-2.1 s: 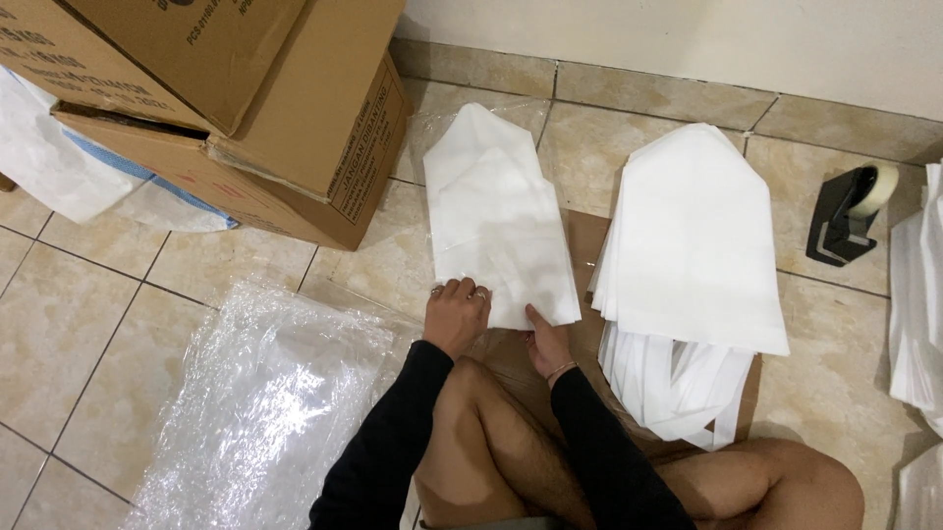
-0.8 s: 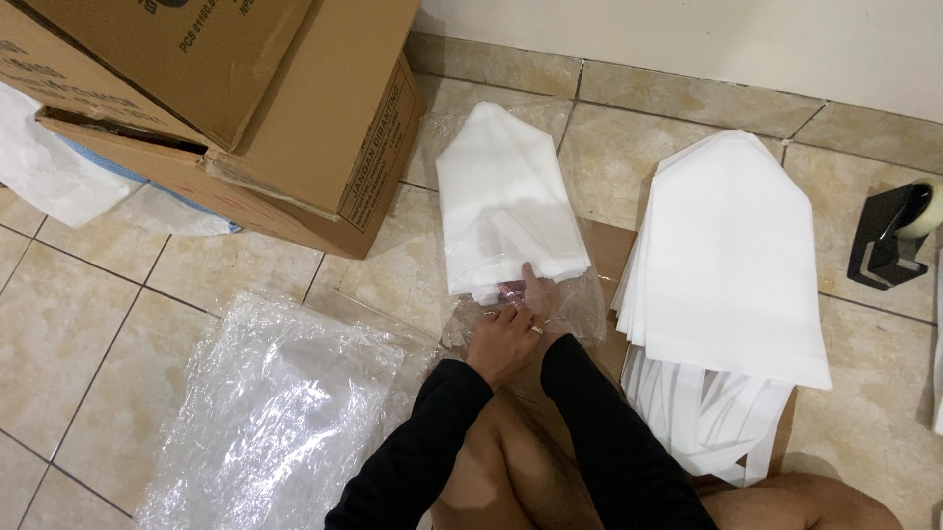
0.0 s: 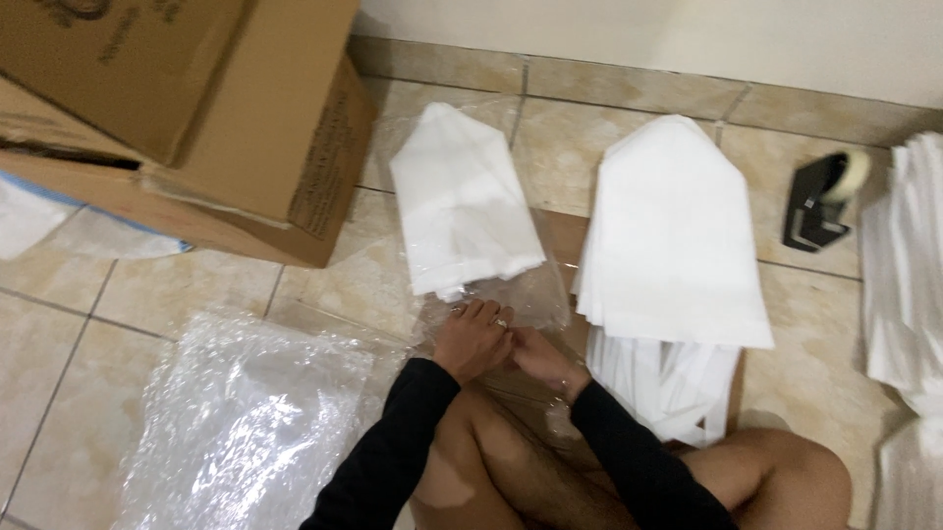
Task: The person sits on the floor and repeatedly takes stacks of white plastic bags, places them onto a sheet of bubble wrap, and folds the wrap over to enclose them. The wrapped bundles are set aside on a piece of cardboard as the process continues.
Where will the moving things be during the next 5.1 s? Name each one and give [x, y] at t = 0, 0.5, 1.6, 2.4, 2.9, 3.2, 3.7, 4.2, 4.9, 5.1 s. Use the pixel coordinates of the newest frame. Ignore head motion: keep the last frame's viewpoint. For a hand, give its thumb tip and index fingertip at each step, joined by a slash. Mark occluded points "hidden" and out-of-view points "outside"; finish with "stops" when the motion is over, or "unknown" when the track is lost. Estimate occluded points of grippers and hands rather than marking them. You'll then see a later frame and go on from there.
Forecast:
white fabric tote bag: [679, 237] [679, 237] [780, 238] [683, 279] [694, 289] [697, 290] [720, 336] [599, 442] [559, 437] [542, 431]
left hand: [511, 330]/[505, 319] [644, 322]/[623, 292] [656, 318]/[639, 297] [621, 330]/[620, 315] [672, 357]/[627, 317] [678, 363]/[637, 322] [576, 363]/[577, 321] [481, 321]/[481, 295] [461, 278]/[462, 279] [466, 278]/[466, 276]
right hand: [504, 345]/[497, 336] [753, 326]/[782, 315] [838, 320]/[837, 318] [730, 362]/[760, 348] [750, 367]/[758, 362] [730, 367]/[731, 357] [775, 424]/[769, 403] [717, 518]/[701, 478] [651, 510]/[637, 480] [617, 489]/[618, 454]

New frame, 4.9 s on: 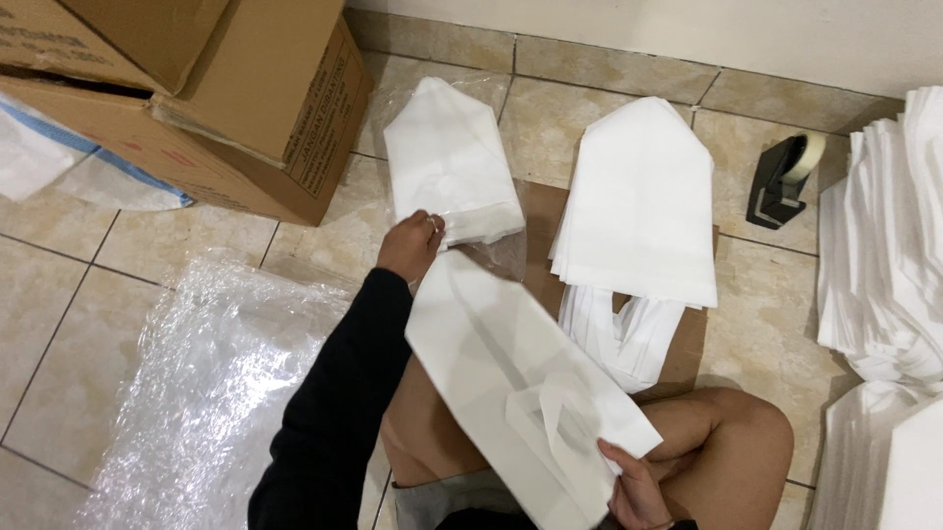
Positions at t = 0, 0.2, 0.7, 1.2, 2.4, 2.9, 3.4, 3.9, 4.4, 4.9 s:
white fabric tote bag: [523, 383] [508, 376] [498, 355] [467, 334] [460, 214] [449, 177] [449, 169] stops
left hand: [440, 231]/[441, 233] [444, 232]/[444, 230] [453, 254]/[442, 253] [449, 242]/[438, 247] [453, 247]/[451, 245] [460, 261]/[456, 263] [465, 262]/[459, 265] [464, 268]/[459, 268] [464, 273]/[459, 271] [461, 264]/[454, 268]
right hand: [600, 445]/[592, 422] [570, 424]/[575, 398] [545, 405]/[557, 380] [519, 396]/[513, 384] [491, 274]/[495, 271] [478, 227]/[468, 237] [483, 218]/[488, 232] [473, 234]/[483, 245] [459, 208]/[449, 228] [462, 221]/[483, 246]

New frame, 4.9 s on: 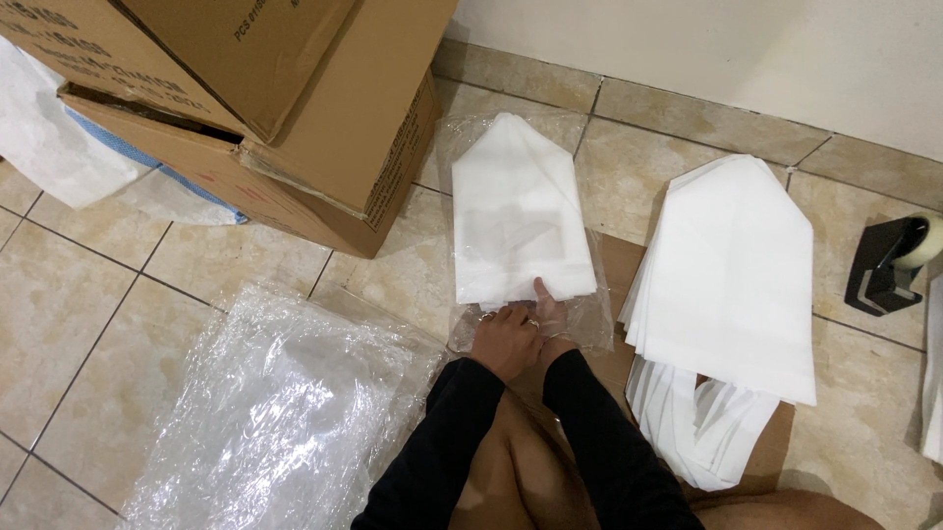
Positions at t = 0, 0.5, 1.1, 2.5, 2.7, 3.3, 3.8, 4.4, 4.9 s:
white fabric tote bag: [728, 281] [728, 281] [741, 278] [714, 333] [743, 340] [713, 334] [720, 342] [736, 341] [736, 329]
left hand: [536, 333]/[528, 336] [578, 356]/[575, 328] [691, 360]/[675, 334] [669, 353]/[667, 339] [667, 329]/[665, 329] [688, 352]/[647, 308] [689, 355]/[649, 302] [694, 378]/[663, 310] [682, 369]/[662, 319]
right hand: [531, 274]/[544, 298] [654, 412]/[641, 391] [799, 393]/[815, 393] [682, 509]/[675, 499] outside/[778, 505] [823, 487]/[843, 430] [799, 457]/[862, 419] [820, 452]/[851, 412] [782, 472]/[867, 417]

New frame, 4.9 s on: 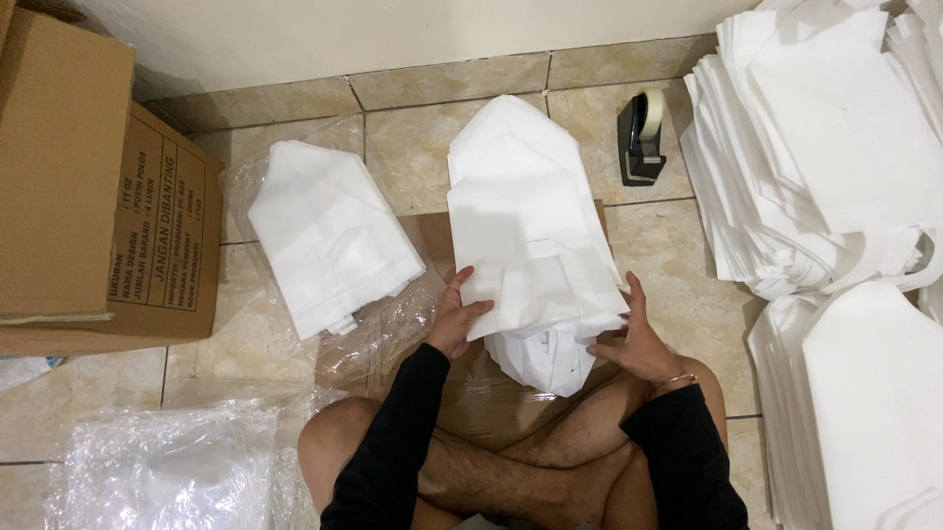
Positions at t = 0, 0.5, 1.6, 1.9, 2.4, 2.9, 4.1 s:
white fabric tote bag: [533, 247] [528, 247] [540, 257] [546, 279] [503, 367] [465, 442] [349, 299]
clear plastic sleeve: [342, 249] [342, 249] [342, 249] [342, 249] [339, 242] [324, 246] [320, 242]
left hand: [492, 304]/[469, 268] [502, 312]/[480, 263] [508, 306]/[472, 272] [454, 349]/[433, 311] [374, 339]/[372, 321] [351, 315]/[350, 314] [340, 329]/[334, 333]
right hand: [588, 352]/[633, 275] [599, 306]/[624, 286] [592, 310]/[591, 296] [607, 352]/[608, 343] unknown

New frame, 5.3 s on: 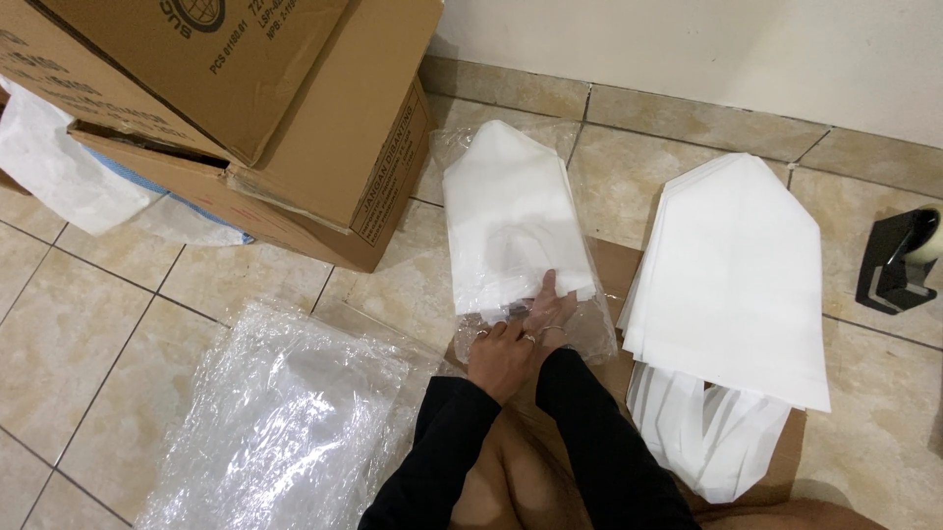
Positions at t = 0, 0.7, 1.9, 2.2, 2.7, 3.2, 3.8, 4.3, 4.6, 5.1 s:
white fabric tote bag: [735, 284] [735, 284] [735, 284] [735, 284] [735, 284] [740, 274] [741, 279] [793, 292] [876, 279] [751, 306]
left hand: [529, 344]/[524, 346] [526, 339]/[520, 344] [533, 341]/[525, 340] [571, 361]/[569, 326] [685, 367]/[666, 338] [673, 357]/[657, 335] [665, 359]/[662, 340] [678, 358]/[669, 339] [685, 359]/[672, 336] [721, 390]/[714, 376]
right hand: [556, 266]/[561, 276] [520, 277]/[521, 300] [539, 316]/[544, 328] [580, 419]/[573, 394] [822, 405]/[849, 394] [808, 396]/[825, 389] [824, 394]/[836, 396] [843, 387]/[848, 390] [919, 380]/[921, 369] [715, 402]/[707, 402]

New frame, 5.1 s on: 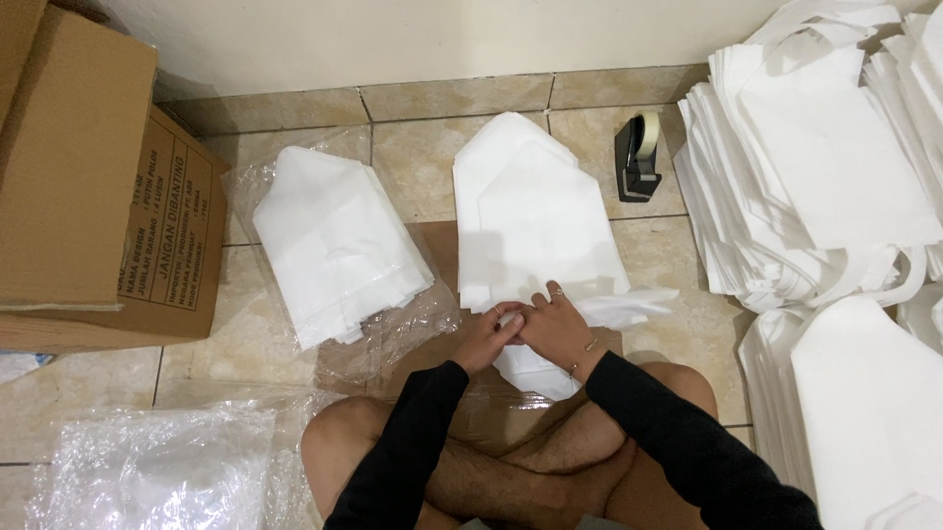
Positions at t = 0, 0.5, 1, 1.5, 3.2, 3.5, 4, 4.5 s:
white fabric tote bag: [538, 236] [529, 238] [534, 246] [540, 248] [470, 430] [446, 416] [425, 378] [421, 360]
left hand: [521, 312]/[523, 303] [515, 307]/[491, 307] [516, 314]/[493, 294] [520, 318]/[470, 283] [353, 322]/[357, 315] [350, 326]/[359, 317] [322, 331]/[330, 314] [317, 355]/[319, 334]
right hand: [532, 324]/[528, 326] [581, 285]/[606, 258] [580, 309]/[594, 295] [577, 305]/[578, 294] [550, 500]/[548, 491] [510, 481]/[503, 448] [482, 437]/[479, 415] [481, 416]/[479, 404]

